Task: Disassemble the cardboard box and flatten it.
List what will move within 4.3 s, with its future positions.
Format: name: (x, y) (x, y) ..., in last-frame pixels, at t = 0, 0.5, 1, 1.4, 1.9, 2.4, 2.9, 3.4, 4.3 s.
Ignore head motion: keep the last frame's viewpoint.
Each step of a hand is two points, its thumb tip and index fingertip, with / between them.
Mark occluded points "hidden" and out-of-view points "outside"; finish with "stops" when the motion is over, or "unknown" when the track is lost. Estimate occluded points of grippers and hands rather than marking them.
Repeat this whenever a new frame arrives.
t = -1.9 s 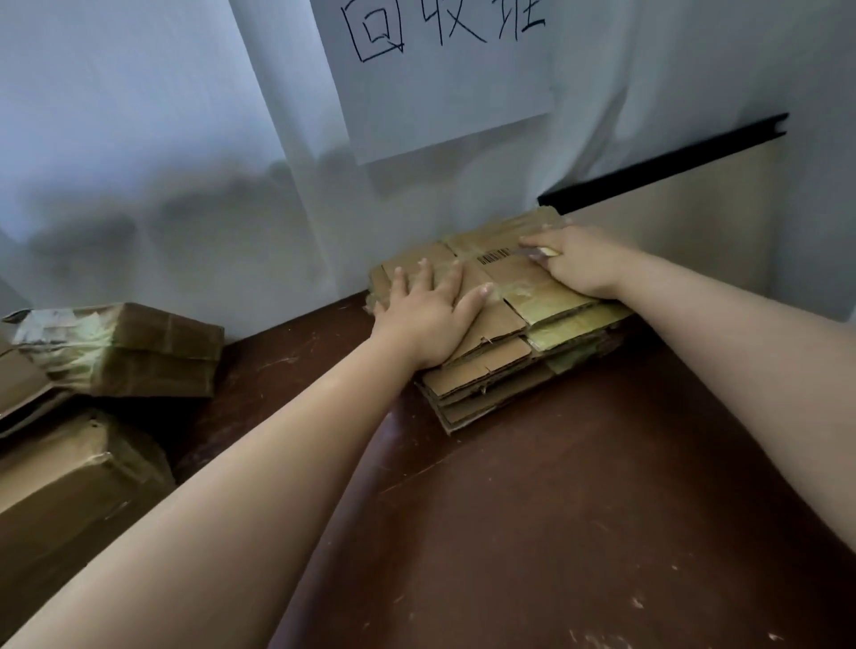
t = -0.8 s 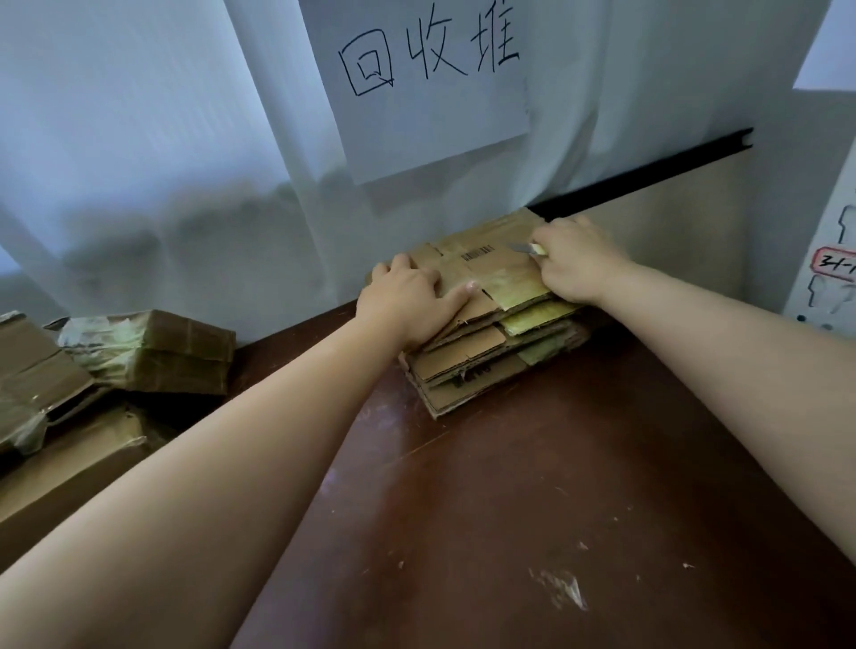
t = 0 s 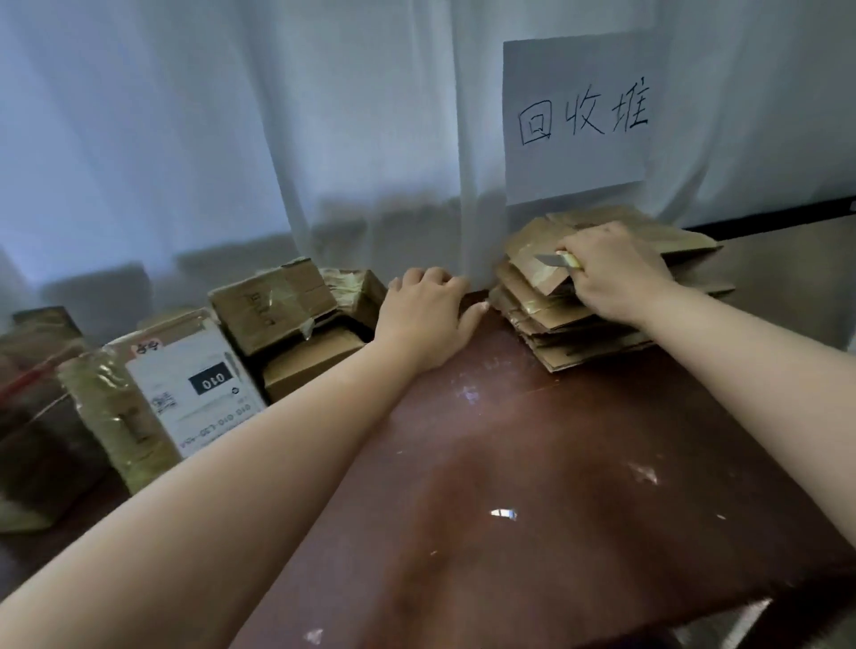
yellow utility knife: (564, 260) (290, 323) (183, 331) (206, 323) (379, 231) (544, 373) (563, 418) (557, 420) (542, 407)
small cardboard box with red tape: (40, 428) (40, 428) (40, 432) outside (230, 248) (437, 383) (428, 407) (451, 390) (452, 391)
left hand: (482, 300)/(464, 282) (183, 392)/(175, 340) (13, 451)/outside outside (60, 215)/(68, 215) (355, 368)/(359, 360) (463, 407)/(452, 353) (482, 382)/(482, 351) (469, 378)/(482, 353)
right hand: (573, 256)/(562, 257) (283, 322)/(298, 331) (178, 330)/(185, 320) (200, 323)/(203, 312) (365, 238)/(368, 235) (532, 360)/(548, 405) (542, 412)/(558, 413) (559, 415)/(546, 446) (545, 412)/(534, 422)

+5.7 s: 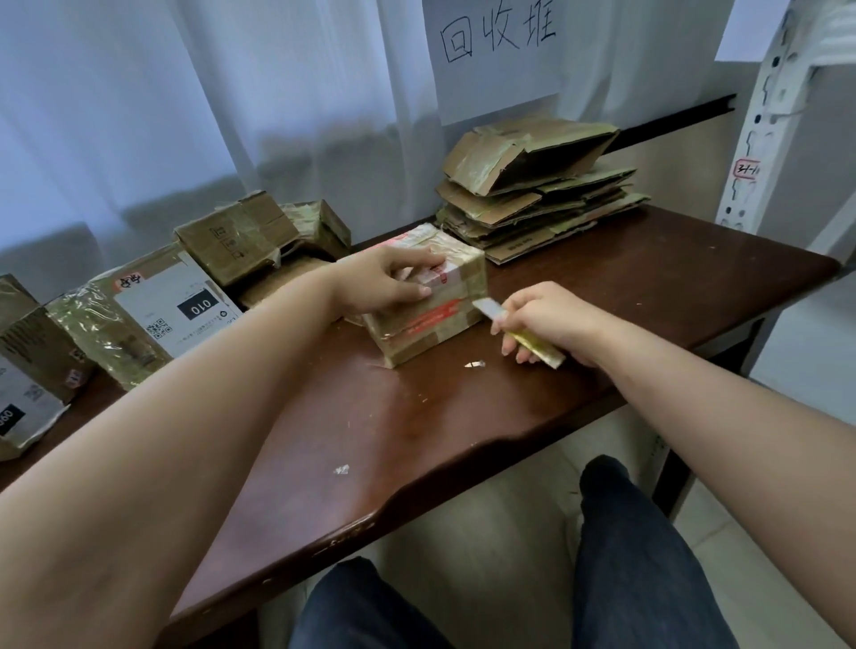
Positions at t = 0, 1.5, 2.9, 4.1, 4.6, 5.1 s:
yellow utility knife: (519, 333) (511, 285) (519, 293) (533, 298) (531, 295) (532, 310)
small cardboard box with red tape: (421, 294) (426, 293) (425, 293) (454, 291) stops
left hand: (430, 292)/(445, 257) (435, 285)/(441, 262) (439, 283)/(442, 258) (483, 280)/(450, 272) (487, 289)/(452, 283) (488, 268)/(449, 292)
right hand: (502, 324)/(496, 335) (506, 280)/(508, 284) (524, 289)/(529, 290) (531, 296)/(528, 293) (535, 296)/(531, 290) (532, 308)/(532, 303)

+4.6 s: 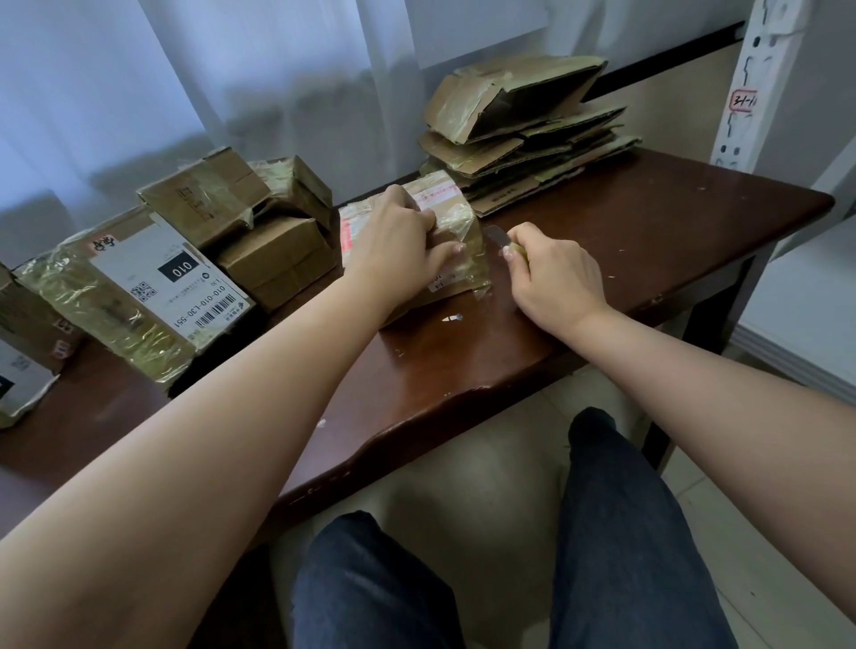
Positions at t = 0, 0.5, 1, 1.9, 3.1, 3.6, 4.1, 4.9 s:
yellow utility knife: (507, 244) (508, 260) (505, 281) (504, 220) (435, 219) (446, 251) (425, 260) (428, 329)
small cardboard box with red tape: (425, 244) (425, 240) (426, 244) (421, 250) (386, 237) (398, 252) (395, 261) (402, 276)
left hand: (460, 239)/(426, 235) (461, 217)/(423, 244) (456, 223)/(427, 226) (432, 243)/(428, 234) (367, 186)/(376, 209) (380, 261)/(378, 229) (369, 222)/(369, 200) (393, 272)/(384, 235)
right hand: (510, 244)/(508, 239) (508, 258)/(509, 253) (514, 278)/(511, 275) (473, 230)/(465, 182) (430, 201)/(415, 161) (438, 209)/(431, 207) (432, 263)/(428, 256) (417, 330)/(424, 335)

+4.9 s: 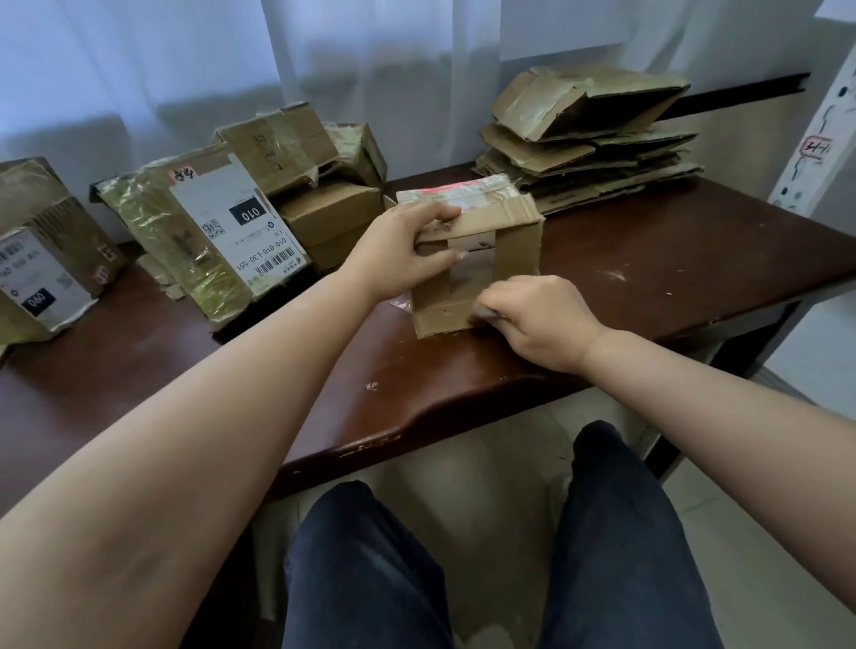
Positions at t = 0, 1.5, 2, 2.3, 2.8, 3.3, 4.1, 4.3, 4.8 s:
yellow utility knife: (488, 313) (640, 216) (547, 204) (510, 250) (505, 246) (505, 250) (574, 227) (584, 222) (625, 130)
small cardboard box with red tape: (471, 257) (498, 249) (496, 259) (495, 263) (497, 272) (491, 275) (494, 260) (498, 261) (526, 125)
left hand: (462, 252)/(457, 215) (437, 293)/(464, 243) (472, 243)/(470, 249) (490, 266)/(466, 229) (500, 273)/(470, 243) (504, 274)/(476, 240) (467, 257)/(402, 252) (467, 264)/(413, 251) (477, 152)/(428, 117)
right hand: (480, 312)/(481, 319) (609, 206)/(585, 234) (547, 198)/(529, 189) (508, 247)/(497, 229) (512, 248)/(504, 244) (509, 253)/(501, 238) (534, 235)/(580, 257) (536, 238)/(556, 253) (578, 117)/(588, 136)

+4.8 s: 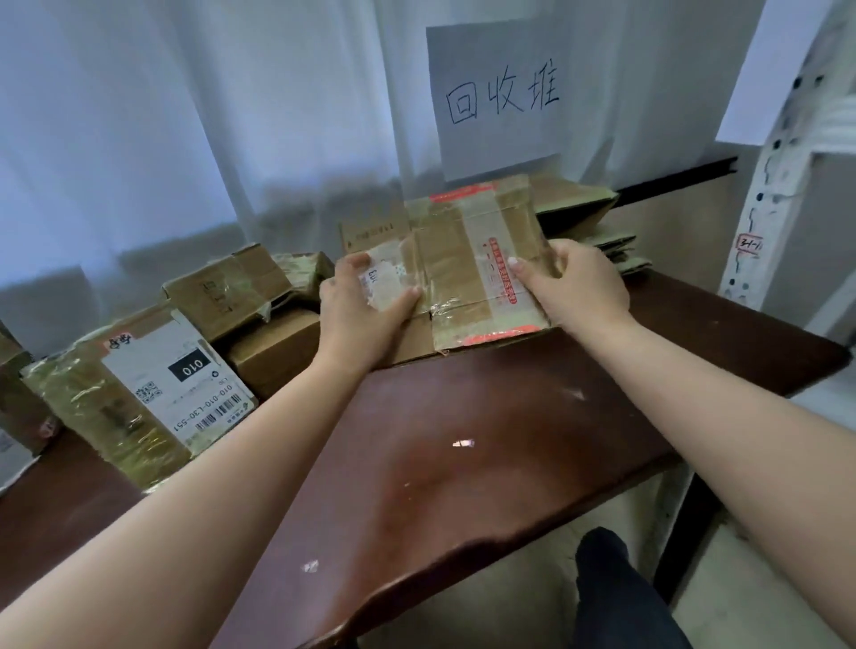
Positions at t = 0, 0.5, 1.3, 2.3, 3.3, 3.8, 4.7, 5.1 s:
yellow utility knife: (555, 258) (606, 111) (550, 203) (561, 225) (382, 250) (218, 327) (219, 280) (402, 224)
small cardboard box with red tape: (452, 272) (524, 129) (530, 221) (528, 241) (525, 203) stops
cardboard box with 060 label: (20, 415) (20, 415) (20, 415) (20, 415) (20, 415) (20, 415) outside (302, 232)
left hand: (415, 288)/(368, 256) (513, 136)/(473, 105) (525, 212)/(505, 212) (529, 230)/(507, 237) (286, 306)/(266, 265) (73, 358)/(23, 328) outside (142, 190)/(130, 170)
right hand: (507, 252)/(523, 261) (581, 104)/(600, 117) (544, 203)/(538, 199) (556, 226)/(560, 229) (370, 249)/(379, 255) (205, 330)/(219, 340) (202, 282)/(212, 282) (381, 205)/(402, 211)

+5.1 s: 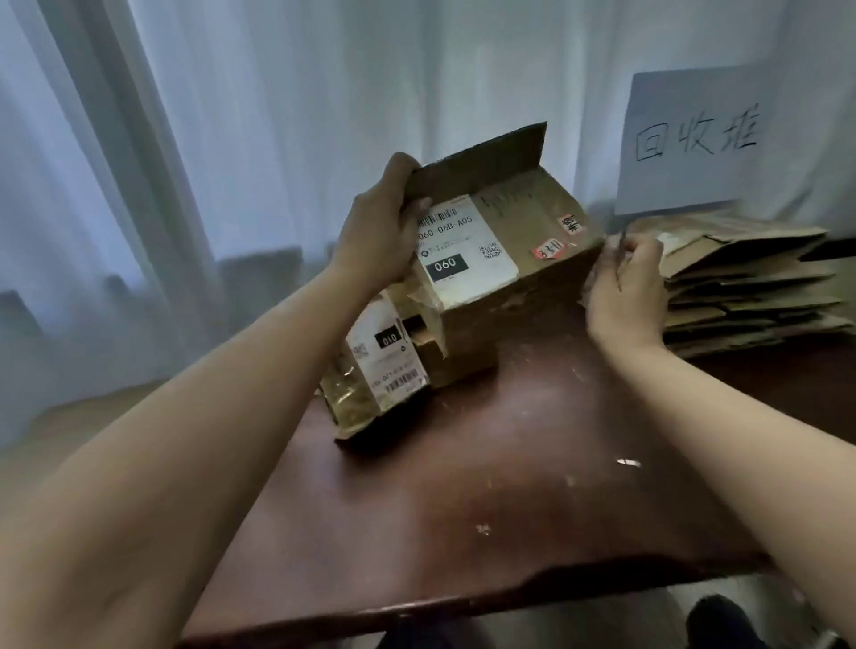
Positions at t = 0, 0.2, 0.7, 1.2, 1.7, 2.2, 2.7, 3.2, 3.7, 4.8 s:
yellow utility knife: (622, 250) (686, 342) (700, 402) (683, 409) (681, 402) (664, 396) (645, 408) (599, 431) (606, 450) (730, 392)
cardboard box with 060 label: (492, 248) (554, 345) (563, 393) (562, 386) (564, 387) (569, 381) (569, 382) (567, 378) (567, 378) (582, 385)
left hand: (423, 198)/(417, 182) (498, 292)/(493, 270) (612, 343)/(594, 319) (619, 378)/(626, 344) (623, 374)/(628, 344) (637, 354)/(627, 340) (632, 350)/(624, 339) (626, 351)/(629, 341) (628, 349)/(630, 338) (599, 405)/(582, 367)
right hand: (613, 231)/(618, 239) (677, 334)/(675, 338) (691, 400)/(692, 392) (691, 408)/(678, 416) (690, 402)/(671, 409) (661, 392)/(646, 407) (645, 403)/(634, 420) (606, 424)/(597, 449) (608, 444)/(599, 468) (688, 384)/(704, 387)

